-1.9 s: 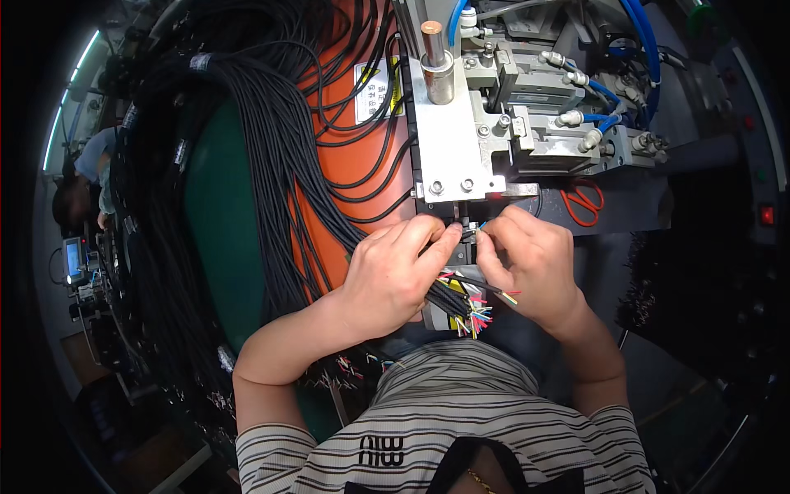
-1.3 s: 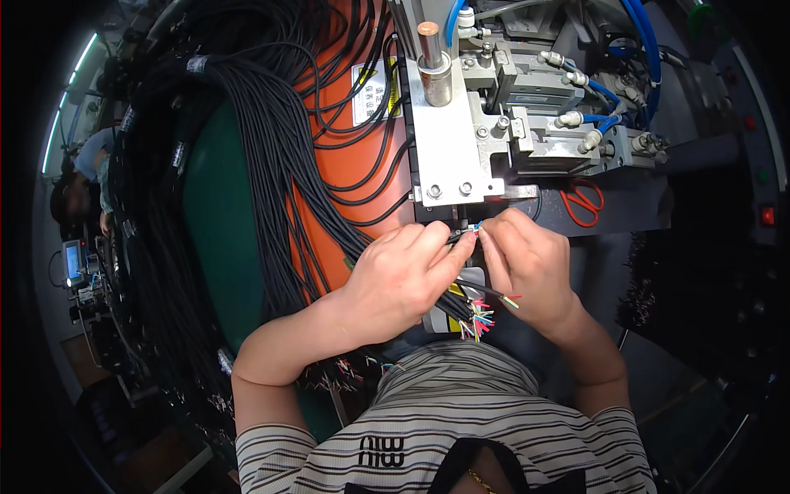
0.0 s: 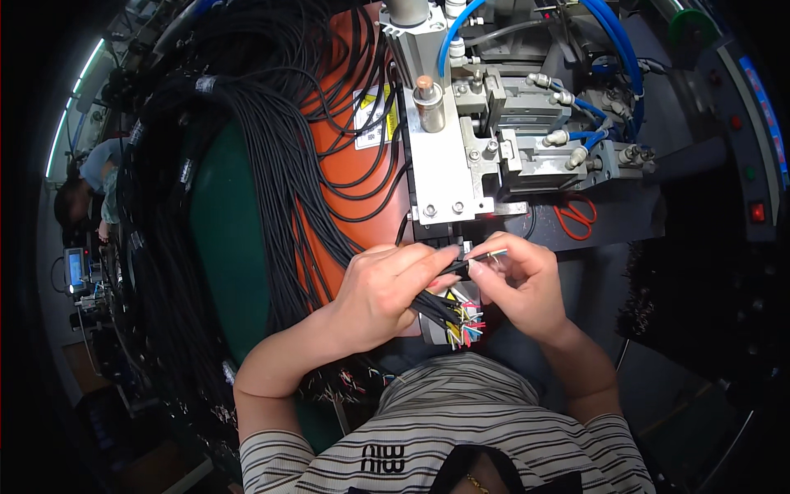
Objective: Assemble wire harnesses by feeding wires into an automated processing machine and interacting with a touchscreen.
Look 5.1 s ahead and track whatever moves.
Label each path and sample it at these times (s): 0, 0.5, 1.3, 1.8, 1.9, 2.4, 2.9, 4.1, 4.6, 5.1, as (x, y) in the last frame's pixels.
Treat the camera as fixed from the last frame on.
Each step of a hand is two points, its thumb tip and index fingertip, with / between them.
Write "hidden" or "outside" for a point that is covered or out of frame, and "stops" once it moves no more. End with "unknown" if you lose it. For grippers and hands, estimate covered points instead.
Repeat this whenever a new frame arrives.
bundle of black cables with coloured wire ends: (437, 309) (441, 308) (451, 309) (458, 315) (463, 315) (452, 305) (428, 306) (439, 299) (435, 288) (455, 305)
single black cable: (459, 264) (467, 265) (463, 253) (463, 250) (464, 248) (463, 249) hidden hidden hidden hidden
left hand: (440, 287)/(451, 258) (452, 292)/(459, 260) (440, 284)/(456, 250) (440, 290)/(465, 252) (443, 287)/(467, 249) (437, 281)/(449, 253) (422, 282)/(424, 230) (454, 287)/(454, 257) (456, 295)/(459, 273) (440, 281)/(457, 245)
right hand: (471, 272)/(466, 256) (479, 259)/(465, 255) (485, 253)/(488, 252) (481, 255)/(483, 252) (483, 252)/(485, 248) (481, 249)/(483, 245) (440, 290)/(435, 274) (478, 263)/(465, 250) (477, 260)/(477, 252) (482, 256)/(484, 253)

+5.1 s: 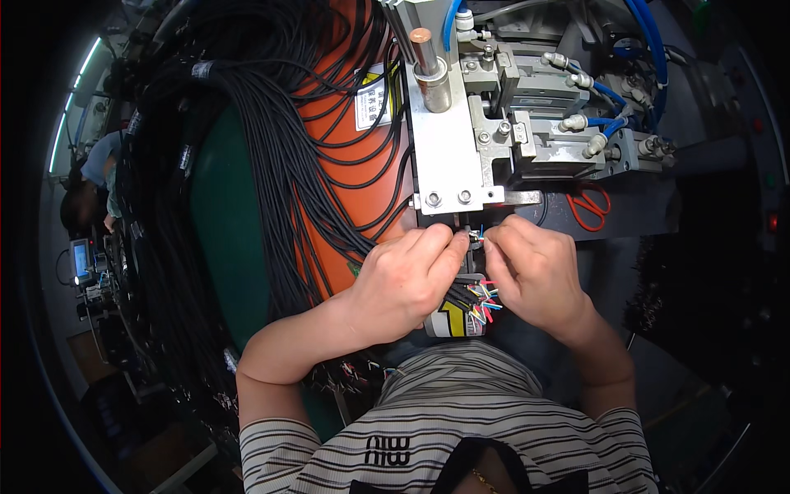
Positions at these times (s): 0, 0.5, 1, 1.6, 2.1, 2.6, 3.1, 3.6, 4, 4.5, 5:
bundle of black cables with coloured wire ends: (459, 296) (469, 306) (469, 300) (448, 292) (441, 286) (425, 276) (468, 297) (421, 270) (446, 270) (454, 302) (460, 307)
single black cable: hidden hidden hidden hidden (464, 252) (460, 245) (480, 238) (474, 241) (475, 240) (471, 242) (465, 239)
left hand: (445, 270)/(463, 232) (447, 278)/(476, 239) (453, 270)/(466, 239) (431, 268)/(454, 241) (435, 263)/(444, 238) (450, 268)/(443, 251) (449, 268)/(466, 239) (446, 273)/(463, 249) (449, 273)/(463, 246) (441, 283)/(462, 238) (443, 282)/(473, 244)
right hand: (490, 244)/(493, 241) (489, 241)/(491, 237) (490, 238)/(488, 228) (490, 231)/(493, 226) (487, 260)/(475, 237) (483, 252)/(469, 237) (488, 234)/(479, 232) (491, 243)/(477, 233) (491, 238)/(491, 233) (489, 245)/(493, 242) (486, 241)/(487, 234)

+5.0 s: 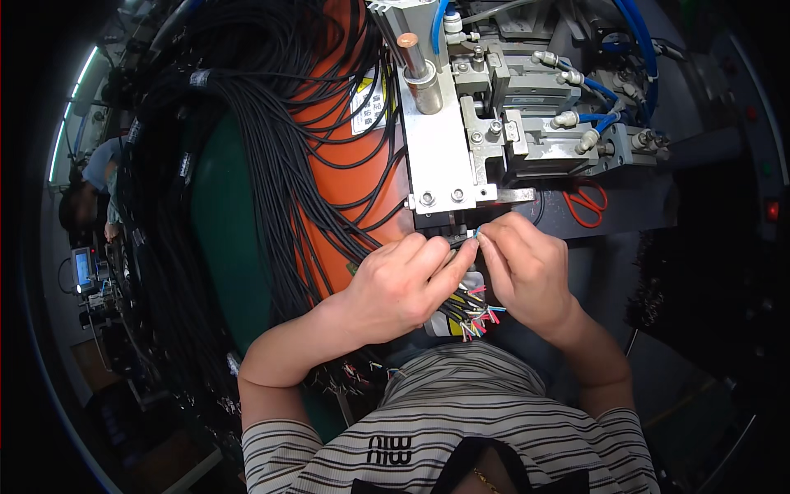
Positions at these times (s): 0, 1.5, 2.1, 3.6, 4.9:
bundle of black cables with coloured wire ends: (459, 305) (430, 286) (435, 284) (452, 298) (436, 275)
left hand: (442, 281)/(470, 242) (420, 249)/(422, 229) (456, 256)/(454, 238) (442, 278)/(457, 236) (403, 240)/(418, 211)
right hand: (483, 240)/(483, 233) (460, 286)/(445, 268) (497, 233)/(480, 223) (487, 243)/(493, 242) (484, 286)/(470, 262)

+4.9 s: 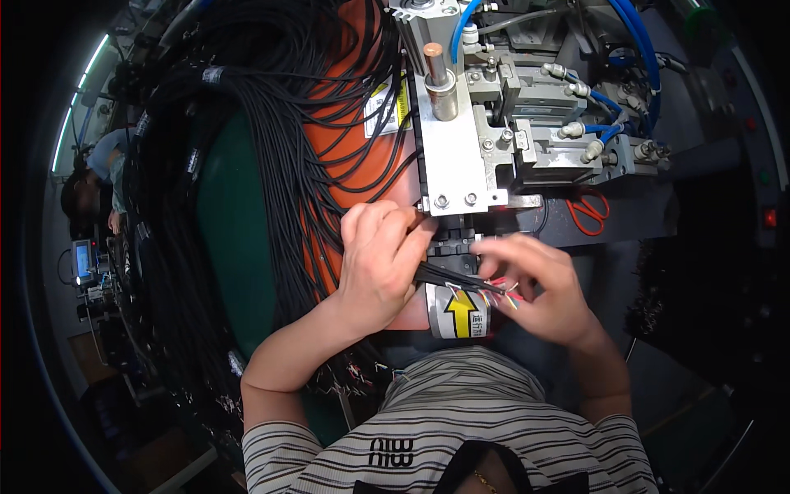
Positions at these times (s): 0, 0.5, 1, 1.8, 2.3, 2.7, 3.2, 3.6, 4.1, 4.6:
bundle of black cables with coloured wire ends: (444, 277) (437, 286) (468, 300) (455, 301) (449, 296) (444, 286) (469, 299) (476, 305) (481, 300) hidden
single black cable: hidden (470, 252) (477, 254) (470, 255) (471, 252) (471, 253) (477, 243) stops
left hand: (413, 243)/(429, 214) (449, 270)/(454, 249) (459, 271)/(461, 255) (464, 265)/(460, 260) (464, 265)/(458, 258) (468, 273)/(464, 260) (449, 283)/(472, 238) (449, 281)/(479, 243) (456, 275)/(481, 238) unknown
right hand: (491, 289)/(478, 265) (487, 260)/(478, 246) (484, 251)/(473, 241) (484, 256)/(474, 251) (489, 255)/(476, 249) (490, 251)/(487, 246) (493, 250)/(496, 244) (493, 244)/(495, 241) stops

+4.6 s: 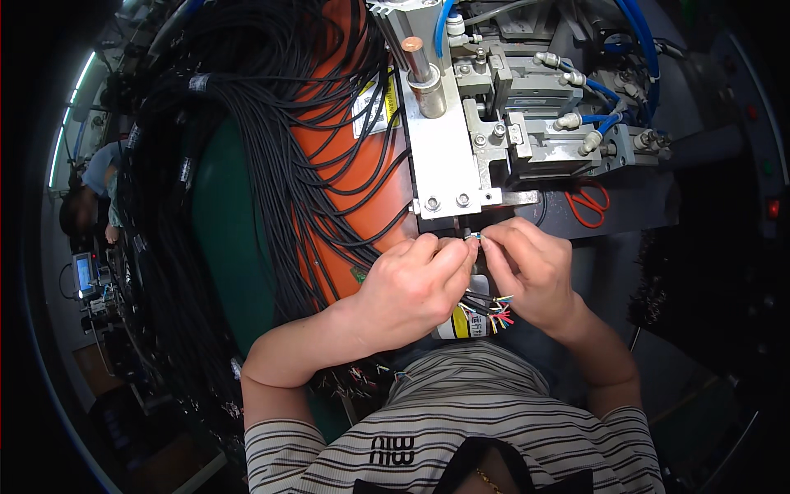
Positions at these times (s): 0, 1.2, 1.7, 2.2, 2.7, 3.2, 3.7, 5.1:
bundle of black cables with coloured wire ends: hidden (445, 270) (427, 284) (457, 313) (435, 291) (430, 273) (452, 299) (465, 293)
right hand: (488, 242)/(488, 237) (484, 273)/(467, 249) (486, 243)/(476, 219) (486, 244)/(476, 234) (493, 247)/(471, 228) (487, 250)/(473, 241) (491, 243)/(493, 242) (491, 233)/(495, 234)

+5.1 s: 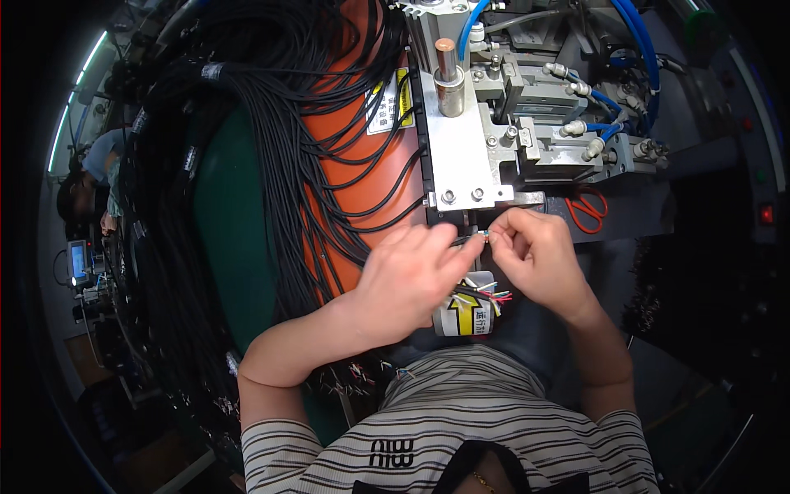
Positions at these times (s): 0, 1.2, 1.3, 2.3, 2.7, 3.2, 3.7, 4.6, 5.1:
bundle of black cables with coloured wire ends: (469, 291) (467, 295) (460, 294) (461, 298) (475, 298) (476, 287) (429, 264) (465, 290) (430, 265)
left hand: (440, 269)/(464, 240) (464, 264)/(468, 248) (460, 261)/(466, 245) (444, 279)/(472, 239) (453, 278)/(483, 242) (450, 275)/(475, 235) (410, 245)/(421, 221) (465, 264)/(469, 247) (461, 256)/(468, 250)
right hand: (495, 234)/(499, 235) (491, 243)/(478, 234) (493, 243)/(479, 234) (494, 243)/(497, 242) (496, 242)/(496, 237) (493, 244)/(491, 231) (491, 273)/(485, 253) (480, 254)/(476, 241) (498, 245)/(483, 229)

